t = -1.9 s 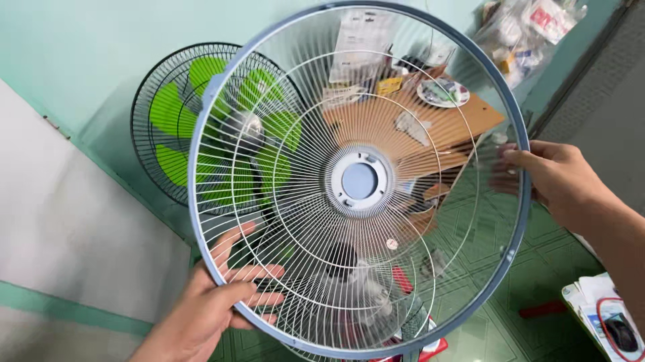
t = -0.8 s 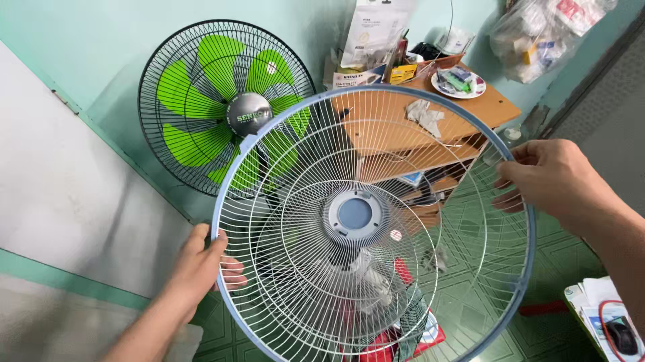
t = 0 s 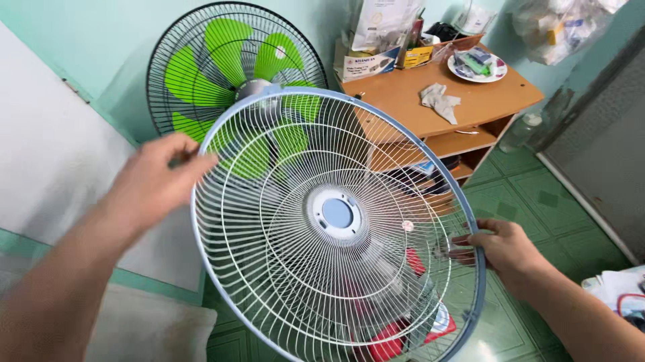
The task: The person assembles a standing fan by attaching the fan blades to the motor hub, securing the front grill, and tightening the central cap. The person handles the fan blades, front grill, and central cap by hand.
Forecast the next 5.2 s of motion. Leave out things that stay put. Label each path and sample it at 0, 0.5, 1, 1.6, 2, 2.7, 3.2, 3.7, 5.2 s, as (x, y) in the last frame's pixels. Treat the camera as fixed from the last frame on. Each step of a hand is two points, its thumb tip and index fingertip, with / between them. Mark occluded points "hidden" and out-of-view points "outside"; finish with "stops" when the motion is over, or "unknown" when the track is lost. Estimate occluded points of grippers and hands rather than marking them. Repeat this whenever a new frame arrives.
white wire front grill with blue rim and SENKO badge: (337, 215) (407, 159) (361, 203) (346, 219) (340, 222) (348, 232) (363, 235) stops
left hand: (208, 159)/(207, 163) (280, 28)/(282, 37) (302, 57)/(270, 60) (275, 113)/(282, 115) (276, 129)/(274, 134) (318, 160)/(315, 165) (351, 162)/(345, 158) (349, 167)/(344, 165) (332, 173)/(326, 167)
right hand: (470, 236)/(465, 227) (459, 258)/(443, 255) (467, 254)/(421, 283) (469, 258)/(410, 296) (462, 259)/(412, 310) (437, 301)/(418, 310) (430, 329)/(409, 334) (435, 331)/(411, 335) (427, 321)/(405, 329)

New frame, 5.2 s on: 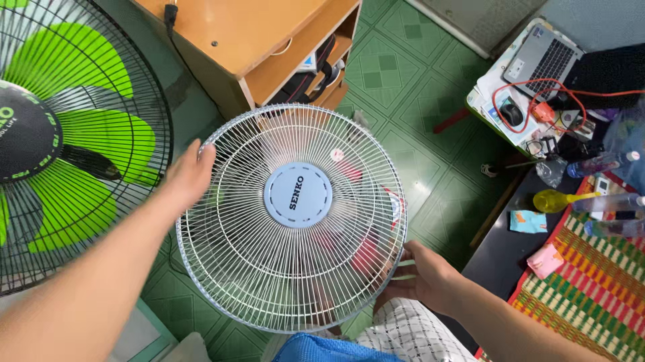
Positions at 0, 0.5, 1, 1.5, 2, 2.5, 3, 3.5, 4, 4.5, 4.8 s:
white wire front grill with blue rim and SENKO badge: (295, 203) (298, 203) (304, 199) (313, 195) (292, 207) (298, 202) (300, 204) (298, 202) stops
left hand: (209, 149)/(195, 142) (179, 237)/(186, 236) (179, 230)/(181, 231) (174, 228)/(182, 225) (146, 243)/(155, 239) (172, 242)/(178, 239) (178, 243)/(182, 239) stops
right hand: (405, 243)/(389, 260) (410, 228)/(399, 229) (411, 228)/(403, 227) (421, 231)/(416, 226) (413, 238)/(405, 235) (410, 230)/(403, 228) stops

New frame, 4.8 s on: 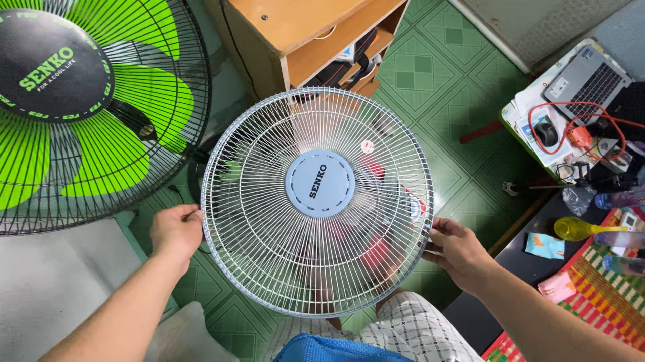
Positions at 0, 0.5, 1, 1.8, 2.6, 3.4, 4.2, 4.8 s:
white wire front grill with blue rim and SENKO badge: (319, 190) (318, 190) (319, 188) (318, 185) (337, 172) (337, 165) (331, 180) (322, 189)
left hand: (200, 212)/(202, 209) (204, 212)/(210, 215) (204, 211)/(210, 210) (207, 232)/(213, 230) (246, 284)/(249, 273) (181, 181)/(195, 184) (236, 284)/(234, 265) (301, 312)/(294, 291)
right hand: (429, 229)/(422, 226) (430, 231)/(421, 230) (429, 231)/(422, 229) (423, 234)/(417, 233) (406, 100)/(404, 106) (296, 56)/(307, 66) (388, 104)/(387, 117) (432, 138)/(425, 155)

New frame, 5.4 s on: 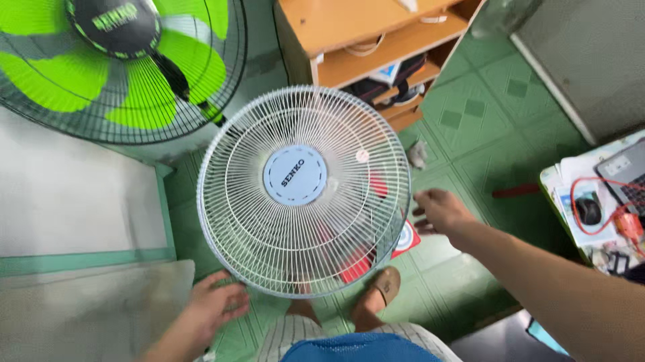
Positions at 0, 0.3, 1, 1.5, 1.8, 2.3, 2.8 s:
left hand: (238, 288)/(234, 274) (218, 294)/(220, 282) (220, 143)/(230, 152) (195, 146)/(247, 156) (177, 144)/(256, 141) outside (363, 51)/(372, 62)
right hand: (419, 198)/(415, 204) (457, 269)/(449, 272) unknown

